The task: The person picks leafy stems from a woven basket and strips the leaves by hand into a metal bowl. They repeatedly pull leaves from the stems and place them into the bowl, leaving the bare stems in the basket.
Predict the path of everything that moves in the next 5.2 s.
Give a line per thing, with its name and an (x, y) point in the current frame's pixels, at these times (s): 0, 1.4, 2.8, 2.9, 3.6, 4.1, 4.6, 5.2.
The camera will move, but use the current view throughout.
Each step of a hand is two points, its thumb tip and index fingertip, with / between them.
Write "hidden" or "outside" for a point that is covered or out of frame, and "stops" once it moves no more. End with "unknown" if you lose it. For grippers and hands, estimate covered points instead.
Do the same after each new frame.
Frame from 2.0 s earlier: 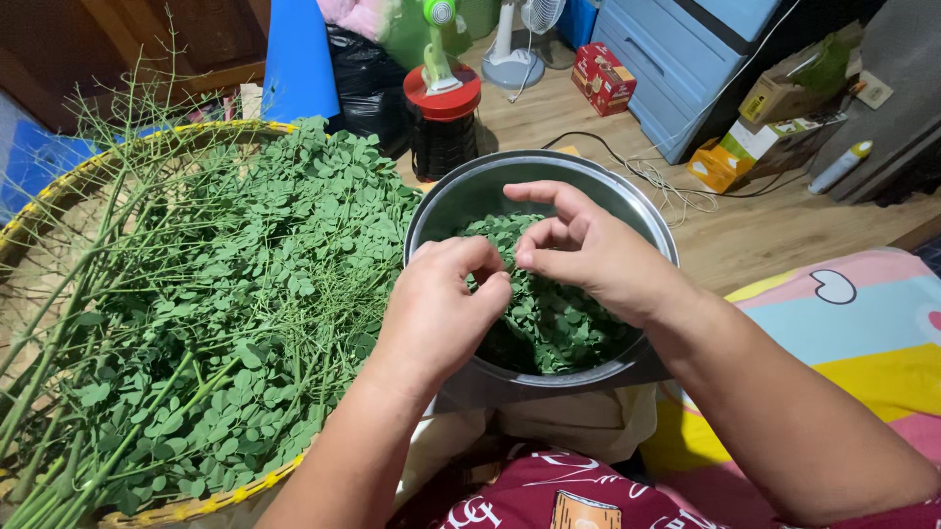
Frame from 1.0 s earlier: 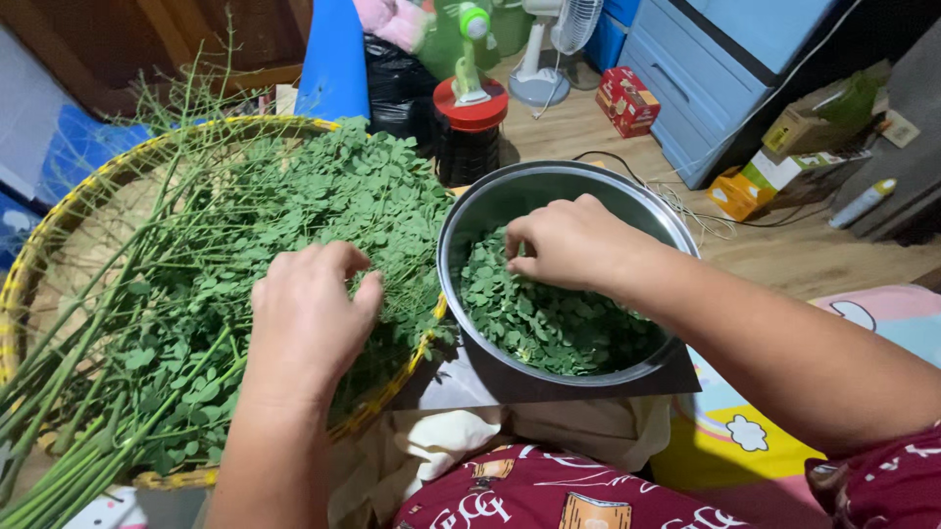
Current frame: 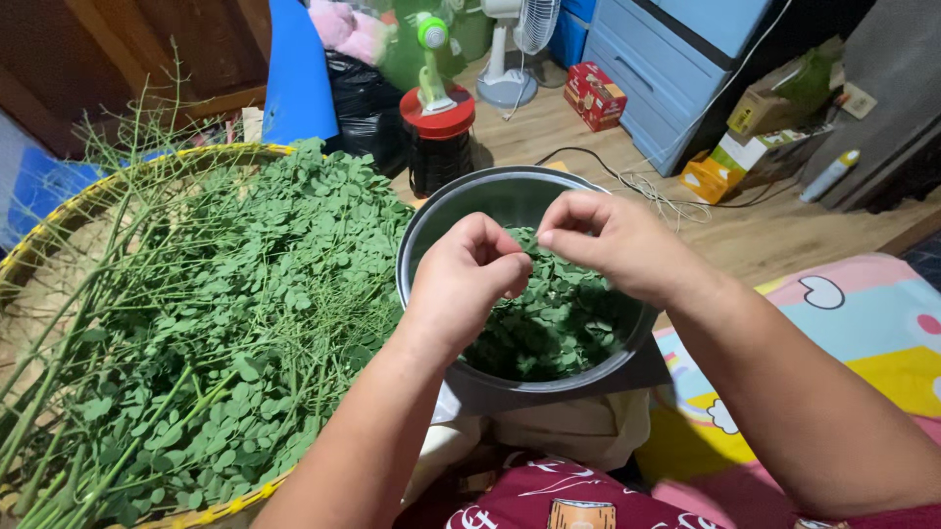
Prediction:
small moringa sprig: (531, 250) (522, 258) (535, 275) (530, 272) (543, 284) (515, 276) (454, 271) hidden
left hand: (526, 260)/(513, 254) (505, 260)/(499, 238) (523, 279)/(520, 274) (516, 273)/(512, 270) (531, 295)/(525, 286) (514, 279)/(498, 267) (442, 268)/(442, 271) (449, 291)/(448, 256)
right hand: (547, 239)/(545, 241) (544, 264)/(539, 264) (548, 297)/(549, 296) (548, 299)/(550, 299) (553, 293)/(559, 290) (561, 269)/(562, 273) (507, 254)/(492, 241) (533, 283)/(530, 265)

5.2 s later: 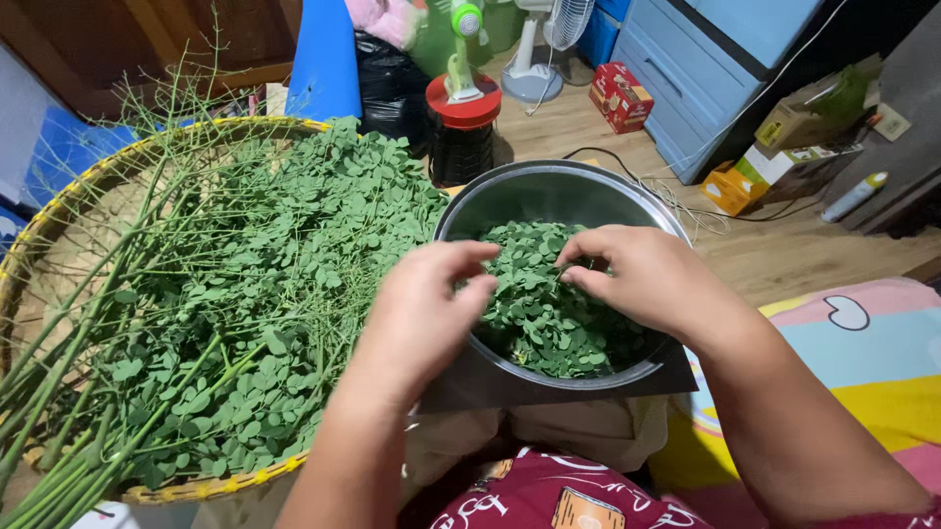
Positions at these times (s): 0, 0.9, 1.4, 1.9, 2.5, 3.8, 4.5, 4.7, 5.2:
small moringa sprig: hidden hidden hidden hidden (598, 294) (569, 266) (568, 271) (554, 268) (538, 242)
left hand: (488, 281)/(488, 246) (566, 267)/(579, 233) (508, 253)/(532, 241) (558, 327)/(589, 290) (590, 291)/(589, 285) (555, 267)/(546, 265) (553, 272)/(544, 271) (549, 269)/(545, 265) (523, 260)/(514, 250)
right hand: (569, 280)/(566, 262) (661, 231)/(638, 208) (657, 234)/(631, 213) (660, 237)/(632, 215) (648, 243)/(625, 225) (583, 271)/(577, 259) (585, 275)/(591, 267) (600, 258)/(603, 250) (555, 249)/(549, 238)

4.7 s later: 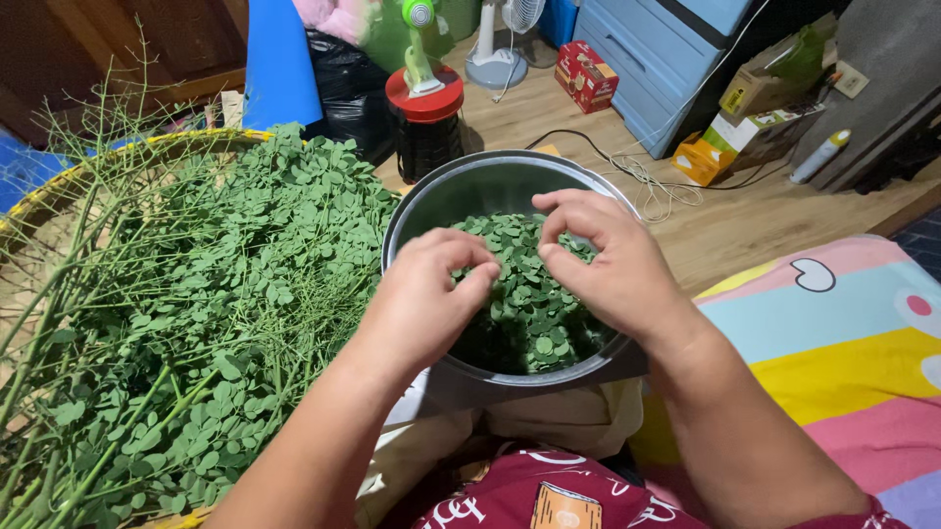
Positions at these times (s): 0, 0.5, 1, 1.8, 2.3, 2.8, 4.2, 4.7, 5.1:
small moringa sprig: (498, 267) (475, 243) hidden hidden hidden hidden hidden hidden hidden
small moringa sprig: hidden hidden hidden (500, 268) (515, 254) (510, 259) hidden hidden hidden
left hand: (493, 269)/(490, 265) (461, 264)/(449, 254) (338, 288)/(320, 286) (483, 273)/(482, 269) (473, 257)/(469, 256) (483, 268)/(476, 241) (354, 288)/(346, 270) (426, 283)/(436, 267) (489, 295)/(482, 268)
right hand: (544, 253)/(547, 244) (494, 248)/(489, 237) (499, 298)/(485, 290) (510, 276)/(499, 258) (521, 253)/(528, 245) (518, 260)/(525, 252) (525, 246)/(504, 209) (533, 292)/(535, 272) (534, 282)/(535, 268)

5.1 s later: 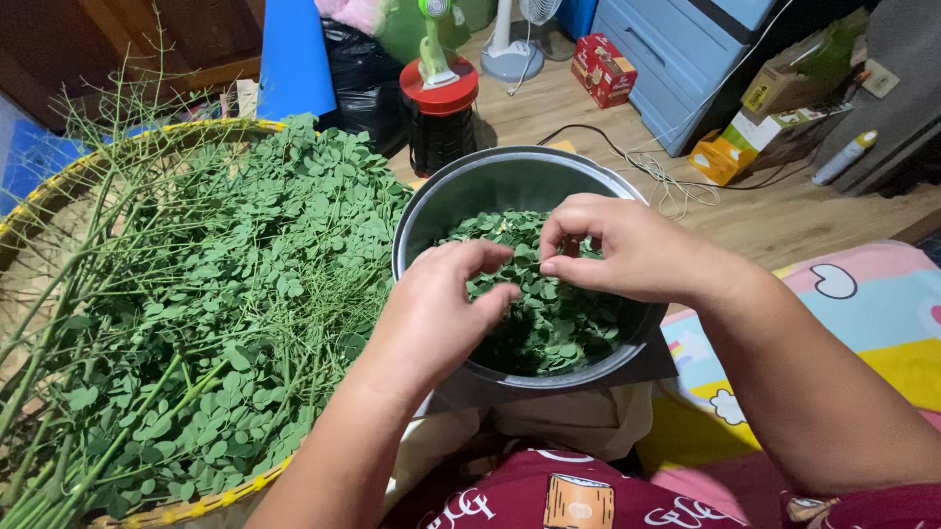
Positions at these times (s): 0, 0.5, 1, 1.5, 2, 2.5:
small dark green moringa sprig: (535, 270) (514, 266) (516, 252) (538, 248) (531, 262) (538, 258)
left hand: (506, 285)/(500, 257) (510, 270)/(503, 265) (502, 257)/(497, 254) (477, 252)/(474, 254) (526, 269)/(526, 256) (521, 262)/(515, 258)
right hand: (551, 273)/(553, 259) (527, 275)/(524, 256) (531, 251)/(534, 242) (539, 250)/(547, 242) (540, 266)/(545, 255) (548, 244)/(543, 243)

